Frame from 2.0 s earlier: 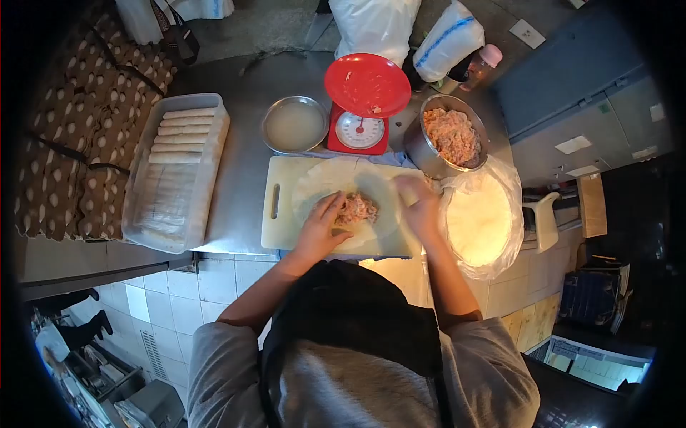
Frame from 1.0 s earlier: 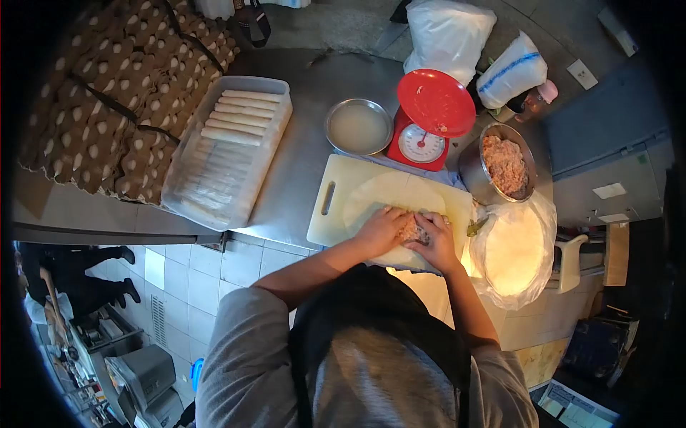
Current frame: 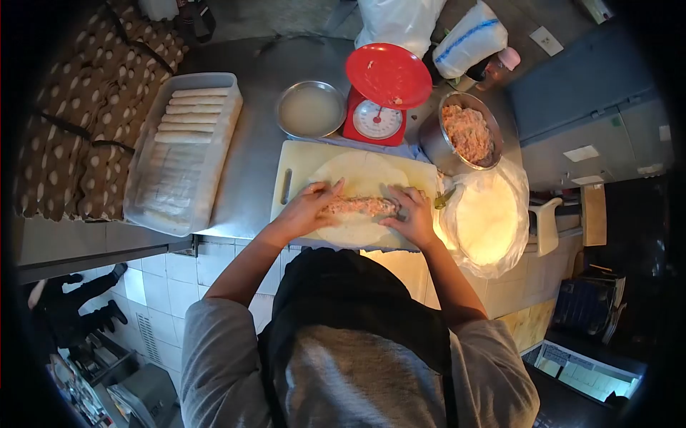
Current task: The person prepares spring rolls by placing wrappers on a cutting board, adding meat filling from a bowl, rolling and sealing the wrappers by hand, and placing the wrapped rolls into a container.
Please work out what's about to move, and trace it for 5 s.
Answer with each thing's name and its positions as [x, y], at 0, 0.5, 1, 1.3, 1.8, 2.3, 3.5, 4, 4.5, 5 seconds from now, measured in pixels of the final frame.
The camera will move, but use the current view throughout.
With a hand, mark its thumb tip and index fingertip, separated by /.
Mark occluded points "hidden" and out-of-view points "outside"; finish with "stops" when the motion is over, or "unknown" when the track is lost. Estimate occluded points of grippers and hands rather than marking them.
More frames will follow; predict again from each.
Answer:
portion of meat filling: [360, 205] [347, 204] [337, 203] [346, 204] [365, 203] stops
left hand: [332, 219]/[341, 193] [337, 212]/[341, 195] [323, 215]/[332, 196] [314, 212]/[317, 194] [353, 221]/[362, 197] [380, 217]/[386, 196] [322, 216]/[330, 193] [333, 211]/[337, 199] [376, 217]/[380, 203] [400, 218]/[404, 208]
right hand: [386, 219]/[387, 197] [363, 215]/[360, 204] [345, 210]/[344, 202] [323, 206]/[323, 203] [373, 209]/[371, 205] [391, 215]/[395, 200] [401, 222]/[404, 205] [386, 212]/[387, 205] [391, 214]/[394, 203] [403, 220]/[408, 203]

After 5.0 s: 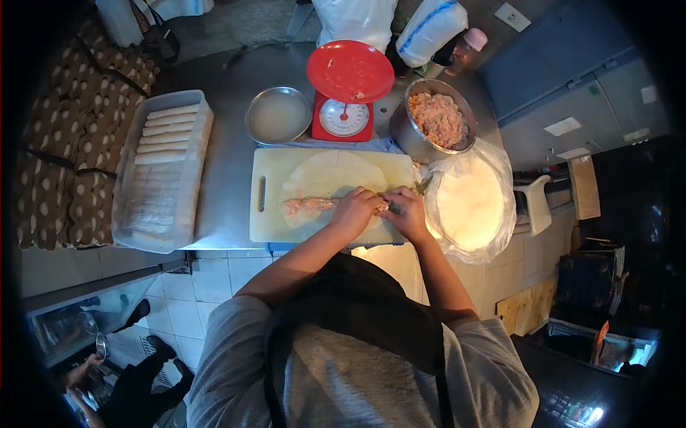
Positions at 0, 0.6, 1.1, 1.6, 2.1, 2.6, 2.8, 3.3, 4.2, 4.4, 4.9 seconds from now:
left hand: [378, 212]/[381, 202] [296, 215]/[302, 193] [289, 212]/[292, 200] [302, 212]/[304, 194] [359, 211]/[365, 198] [298, 214]/[301, 198] [296, 216]/[298, 199] [314, 243]/[318, 238] [333, 215]/[335, 200] [333, 218]/[334, 202] [311, 223]/[312, 207]
right hand: [381, 214]/[383, 196] [383, 211]/[383, 197] [384, 210]/[383, 197] [383, 214]/[384, 195] [369, 212]/[369, 197] [384, 211]/[383, 190] [382, 211]/[385, 188] [363, 249]/[356, 232] [347, 215]/[343, 201] [349, 215]/[344, 203] [329, 223]/[322, 207]

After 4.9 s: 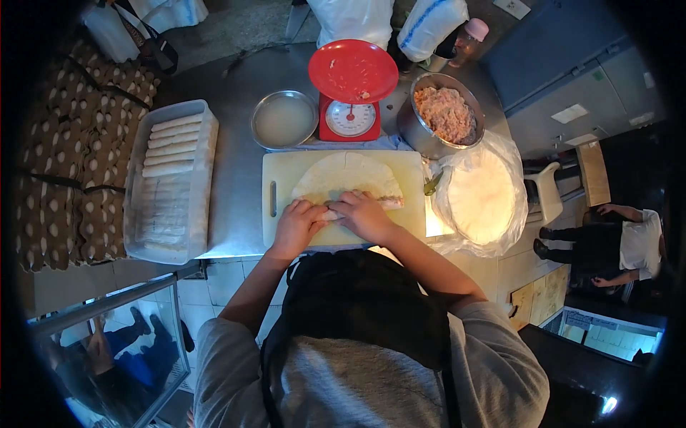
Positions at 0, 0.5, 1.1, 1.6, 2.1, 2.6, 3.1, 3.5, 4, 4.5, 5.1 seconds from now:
left hand: [324, 226]/[324, 210] [342, 222]/[343, 208] [335, 228]/[337, 210] [318, 233]/[317, 214] [333, 229]/[334, 213] [330, 232]/[329, 213] [333, 223]/[341, 201] [334, 208]/[337, 182] [309, 218]/[313, 207] [335, 206]/[340, 187] [344, 195]/[346, 177]
right hand: [342, 225]/[334, 209] [379, 221]/[373, 206] [362, 223]/[353, 209] [354, 227]/[348, 212] [376, 226]/[369, 210] [375, 227]/[369, 211] [383, 214]/[374, 195] [380, 202]/[378, 174] [395, 204]/[394, 194] [370, 212]/[363, 186] [359, 190]/[354, 175]

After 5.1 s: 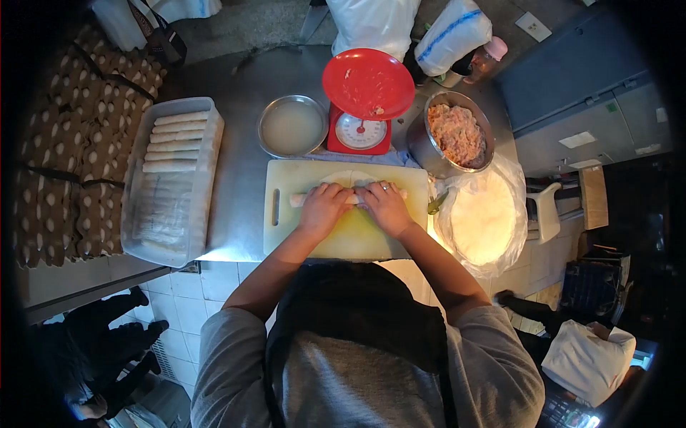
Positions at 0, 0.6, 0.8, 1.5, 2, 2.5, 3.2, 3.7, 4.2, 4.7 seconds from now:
spring roll wrapper: [349, 196] [345, 197] [330, 201] [332, 201] [334, 200] [336, 200] [353, 199] [354, 184] [357, 236] [340, 211]
left hand: [348, 210]/[351, 192] [314, 212]/[315, 191] [314, 212]/[315, 193] [310, 212]/[307, 197] [311, 212]/[307, 197] [311, 211]/[308, 197] [325, 214]/[325, 199] [333, 195]/[338, 181] [335, 246]/[338, 234] [337, 208]/[340, 193]
right hand: [364, 206]/[360, 190] [388, 206]/[384, 187] [300, 173]/[296, 145] [334, 200]/[335, 171] [360, 198]/[366, 172] [362, 195]/[367, 172] [397, 207]/[396, 189] [376, 194]/[373, 180] [383, 242]/[381, 228] [350, 232]/[345, 207]

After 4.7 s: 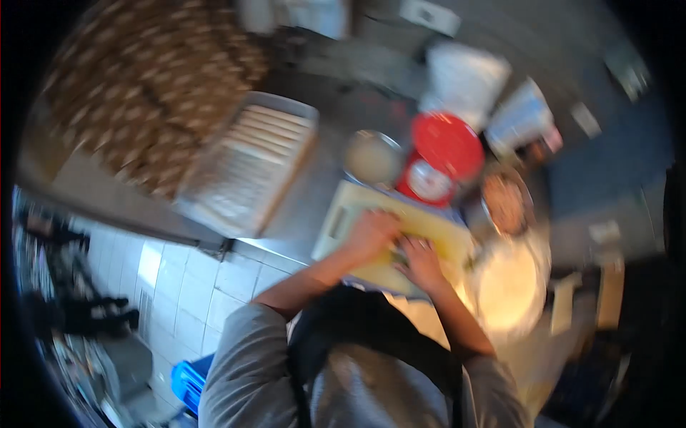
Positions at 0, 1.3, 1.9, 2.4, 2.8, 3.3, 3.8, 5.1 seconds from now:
spring roll wrapper: [394, 242] [345, 235] [389, 258] [397, 250] [399, 254] [411, 280] [404, 254] [392, 239]
left hand: [393, 238]/[399, 226] [372, 241]/[349, 238] [419, 256]/[399, 258] [420, 249]/[404, 255] [425, 267]/[403, 266] [430, 301]/[406, 294] [432, 263]/[418, 260] [425, 228]/[401, 232]
right hand: [396, 263]/[400, 239] [398, 275]/[396, 232] [399, 311]/[397, 259] [404, 310]/[399, 259] [459, 281]/[418, 245] [473, 289]/[414, 275] [427, 321]/[408, 264] [383, 300]/[402, 240]

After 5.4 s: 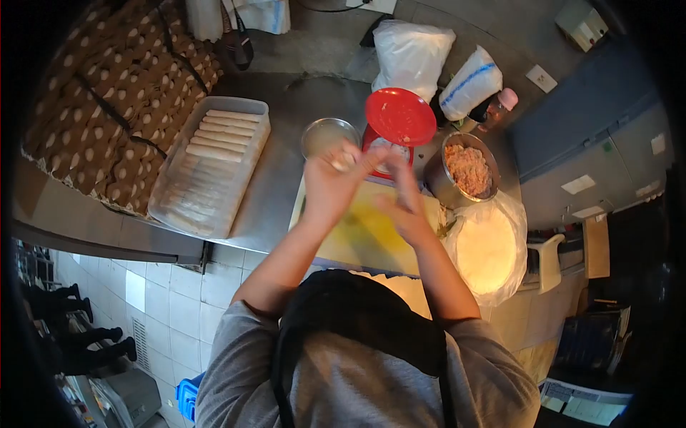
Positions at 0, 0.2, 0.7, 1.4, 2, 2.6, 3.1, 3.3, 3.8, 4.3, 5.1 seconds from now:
spring roll wrapper: [343, 163] [341, 187] [375, 204] [383, 212] [381, 209] [382, 205] [389, 209] [386, 208] [372, 211] [362, 232] [334, 230]
left hand: [375, 153]/[359, 163] [310, 139]/[309, 137] [394, 227]/[385, 218] [394, 221]/[384, 219] [397, 220]/[386, 215] [401, 216]/[388, 210] [406, 218]/[392, 214] [405, 218]/[388, 215] [386, 171]/[373, 169] [335, 230]/[328, 214] [225, 224]/[209, 204]
right hand: [364, 205]/[374, 154] [361, 223]/[359, 192] [408, 204]/[407, 176] [383, 229]/[385, 209] [403, 230]/[390, 203] [403, 238]/[392, 212] [407, 221]/[392, 202] [403, 224]/[388, 207] [379, 246]/[379, 210] [394, 244]/[388, 231] [333, 232]/[330, 230]

